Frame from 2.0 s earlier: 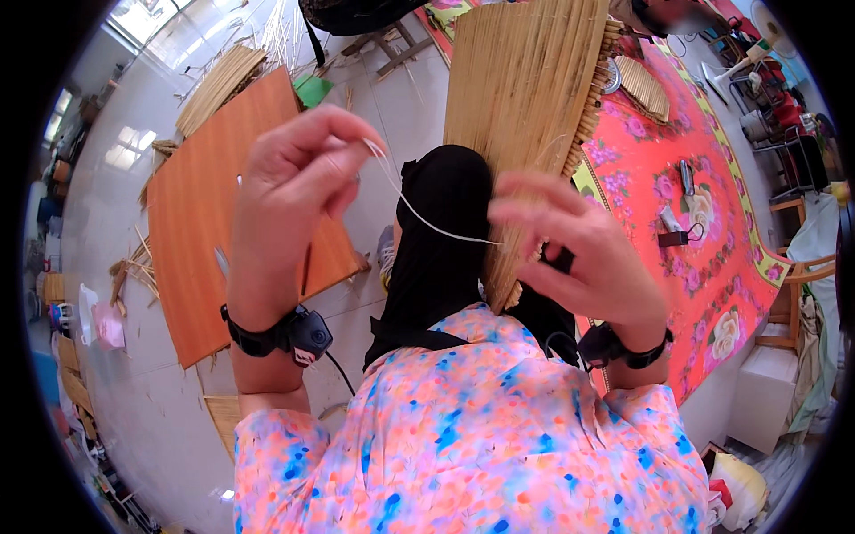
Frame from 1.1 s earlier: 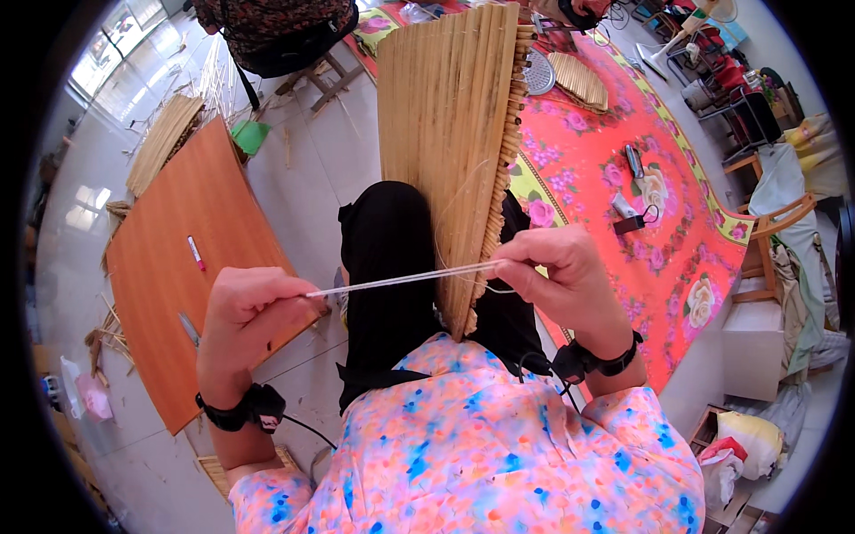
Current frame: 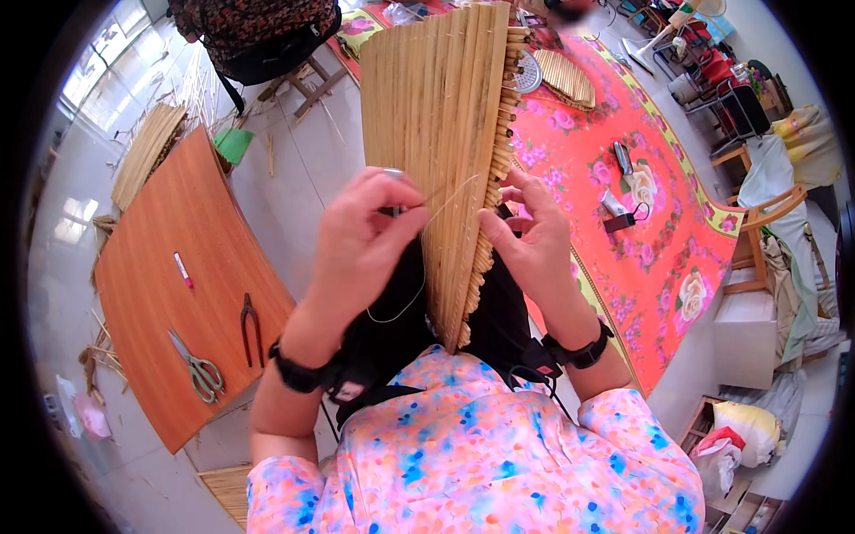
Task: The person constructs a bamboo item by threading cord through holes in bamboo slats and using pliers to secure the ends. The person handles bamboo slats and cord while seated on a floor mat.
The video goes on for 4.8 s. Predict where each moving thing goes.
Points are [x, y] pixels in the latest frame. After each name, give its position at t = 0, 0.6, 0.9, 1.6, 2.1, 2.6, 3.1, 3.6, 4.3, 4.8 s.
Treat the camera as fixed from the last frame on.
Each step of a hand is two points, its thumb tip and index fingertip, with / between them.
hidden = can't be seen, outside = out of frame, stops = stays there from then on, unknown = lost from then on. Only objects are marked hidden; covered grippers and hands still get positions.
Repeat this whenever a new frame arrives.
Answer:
bamboo slat panel: [438, 133] [436, 121] [445, 128] [439, 126] [438, 124] [440, 125] [422, 124] [374, 122] [371, 116] [373, 114]
white cord: [417, 287] [412, 263] [412, 238] [455, 195] [456, 193] [459, 190] [405, 231] hidden hidden hidden
metal sewing needle: hidden [470, 182] [412, 154] [457, 182] [461, 185] [461, 184] [429, 194] hidden hidden [348, 229]
left hand: [417, 210]/[412, 203] [465, 192]/[466, 198] [411, 168]/[417, 155] [416, 201]/[430, 183] [419, 203]/[431, 185] [420, 200]/[431, 182] [394, 198]/[411, 183] [328, 229]/[338, 207] [339, 234]/[343, 215] [325, 239]/[325, 233]
right hand: [486, 209]/[502, 167] [462, 213]/[477, 173] [468, 218]/[486, 188] [467, 224]/[490, 205] [466, 224]/[483, 195] [466, 223]/[484, 201] [439, 234]/[451, 179] [395, 252]/[405, 181] [400, 251]/[404, 178] [402, 247]/[408, 175]

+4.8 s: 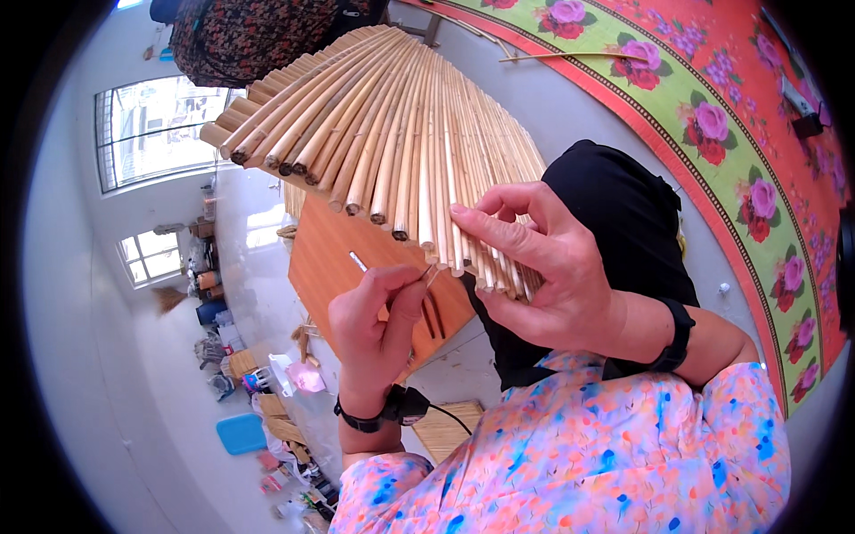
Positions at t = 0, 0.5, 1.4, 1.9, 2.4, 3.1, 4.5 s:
bamboo slat panel: [394, 144] [397, 139] [396, 133] [402, 128] [415, 96] [416, 109] [438, 45]
metal sewing needle: [433, 271] [437, 268] [467, 221] [475, 208] [502, 188] [509, 184] [509, 184]
left hand: [417, 283]/[414, 278] [419, 278]/[418, 268] [430, 260]/[425, 255] [427, 262]/[423, 260] [443, 247]/[439, 252] [387, 232]/[342, 199] [364, 22]/[348, 34]
right hand: [495, 279]/[458, 211] [498, 278]/[456, 210] [507, 278]/[461, 206] [503, 272]/[461, 209] [514, 261]/[477, 198] [519, 248]/[480, 184] [483, 42]/[476, 29]

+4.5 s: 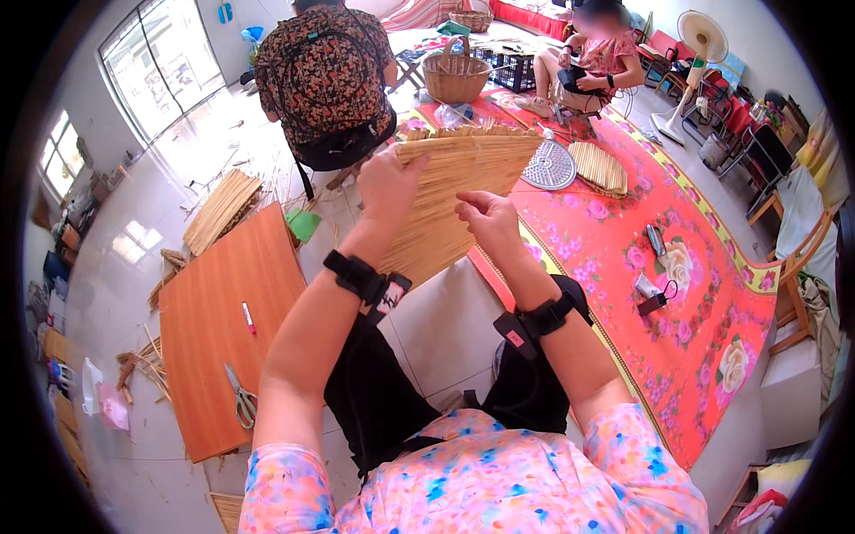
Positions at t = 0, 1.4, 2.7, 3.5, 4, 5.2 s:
bamboo slat panel: [444, 190] [452, 287] [458, 287] [455, 281] [458, 279] [460, 277]
metal sewing needle: [480, 248] [480, 248] hidden [474, 289] hidden hidden
dark metal pliers: [302, 379] [302, 379] hidden [477, 314] [406, 313] [448, 323]
left hand: [429, 154]/[410, 151] [417, 351]/[404, 309] [391, 330]/[403, 324] [493, 338]/[481, 333] [429, 335]/[416, 334] [461, 341]/[450, 340]
right hand: [463, 201]/[460, 193] [489, 285]/[504, 281] [504, 284]/[516, 294] stops

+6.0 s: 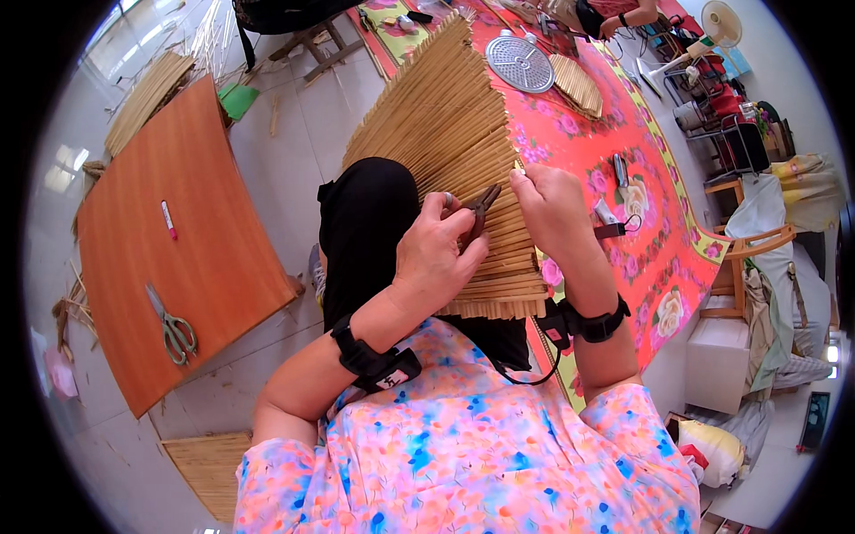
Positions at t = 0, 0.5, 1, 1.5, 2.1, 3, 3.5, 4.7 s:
white cord: hidden hidden [458, 180] [497, 205] [446, 198] [369, 190] [408, 217] [475, 180]
metal sewing needle: hidden [503, 180] [426, 168] [455, 170] [494, 173] hidden hidden [437, 171]
dark metal pliers: [477, 214] [480, 207] [430, 194] [280, 206] [261, 238] [241, 275] stops
left hand: [480, 236]/[466, 234] [481, 235]/[468, 231] [430, 237]/[403, 243] [309, 234]/[293, 231] [276, 238]/[264, 213] [167, 186]/[163, 197] [309, 186]/[318, 165] [436, 192]/[429, 197]
right hand: [514, 170]/[525, 191] [510, 174]/[519, 193] [514, 169]/[513, 158] [523, 184]/[518, 179] [507, 200]/[497, 196] [508, 191]/[510, 189] [502, 205]/[509, 195] [508, 183]/[512, 192]

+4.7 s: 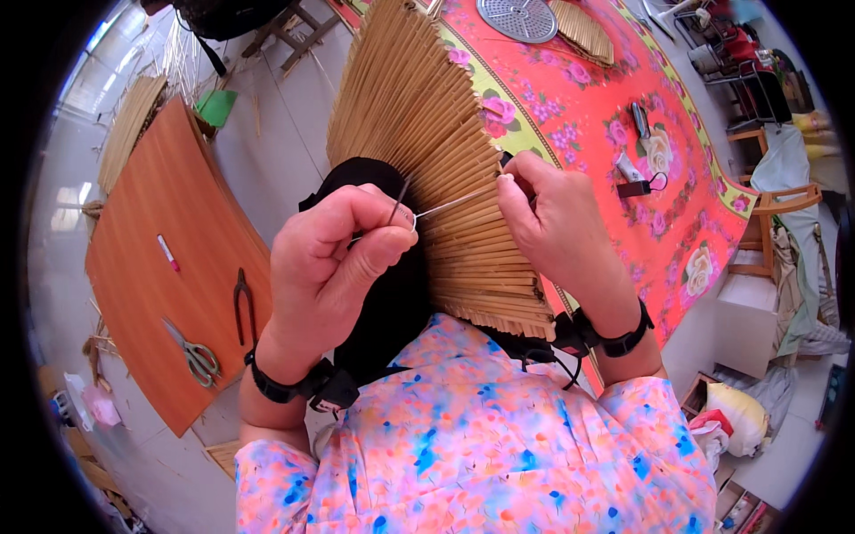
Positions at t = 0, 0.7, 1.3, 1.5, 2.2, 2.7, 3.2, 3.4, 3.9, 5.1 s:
bamboo slat panel: [434, 160] [429, 161] [425, 164] [424, 163] [425, 160] [428, 156] [437, 168] [436, 166] [421, 154] [417, 155]
white cord: [452, 204] [366, 200] [345, 183] [346, 184] [342, 184] [341, 185] [397, 178] [349, 165] [331, 194] [341, 188]
metal sewing needle: [399, 200] [453, 197] [486, 196] [485, 196] [481, 198] [461, 204] [441, 211] [428, 215] [420, 215] [442, 206]
left hand: [401, 231]/[396, 234] [326, 196]/[326, 180] [452, 211]/[461, 201] [451, 211]/[461, 200] [449, 210]/[458, 200] [451, 210]/[454, 203] [412, 223]/[418, 214] [390, 231]/[395, 224] [380, 232]/[393, 219] [407, 219]/[423, 207]
right hand: [505, 179]/[513, 187] [509, 204]/[516, 190] [508, 210]/[515, 194] [507, 210]/[513, 195] [504, 211]/[511, 198] [502, 216]/[507, 202] [497, 297]/[488, 204] [499, 302]/[489, 205] stops

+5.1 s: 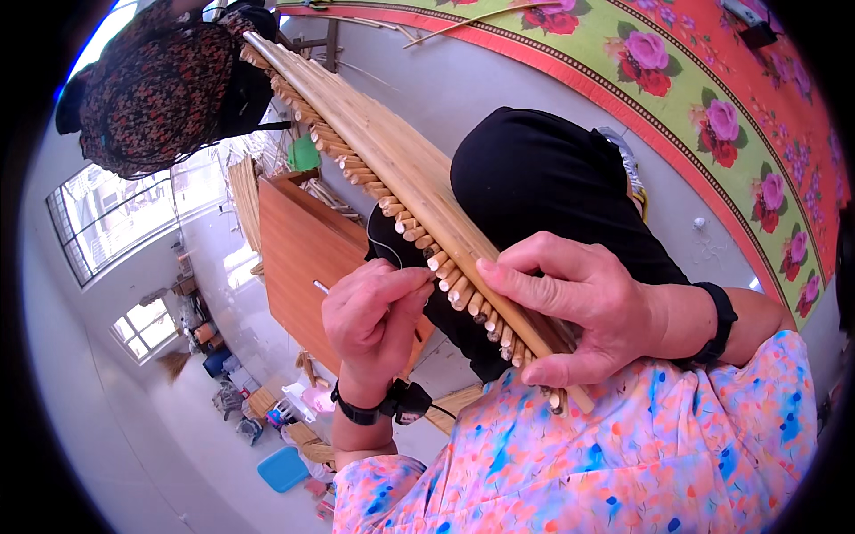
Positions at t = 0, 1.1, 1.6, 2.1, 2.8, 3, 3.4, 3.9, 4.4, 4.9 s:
bamboo slat panel: [412, 198] [415, 209] [413, 201] [418, 223] [425, 197] [358, 122] [324, 16] outside [420, 139] [452, 152]
white cord: [383, 246] [374, 226] [392, 250] [411, 274] [411, 274] [411, 274] hidden hidden hidden hidden
metal sewing needle: [436, 275] [481, 239] [501, 231] [446, 252] stops
left hand: [425, 284]/[424, 276] [421, 278]/[423, 275] [428, 269]/[406, 261] [372, 268]/[340, 230] [336, 170]/[320, 158] [277, 143]/[247, 146] [285, 36]/[256, 57] [372, 76]/[348, 70] [480, 280]/[433, 236] [402, 293]/[379, 291]
right hand: [526, 377]/[485, 267] [519, 363]/[478, 251] [516, 364]/[480, 253] [544, 353]/[499, 259] [564, 393]/[560, 405] [495, 350]/[468, 333] [329, 19]/outside [301, 28]/outside [428, 111]/[494, 73] [447, 78]/[538, 21]

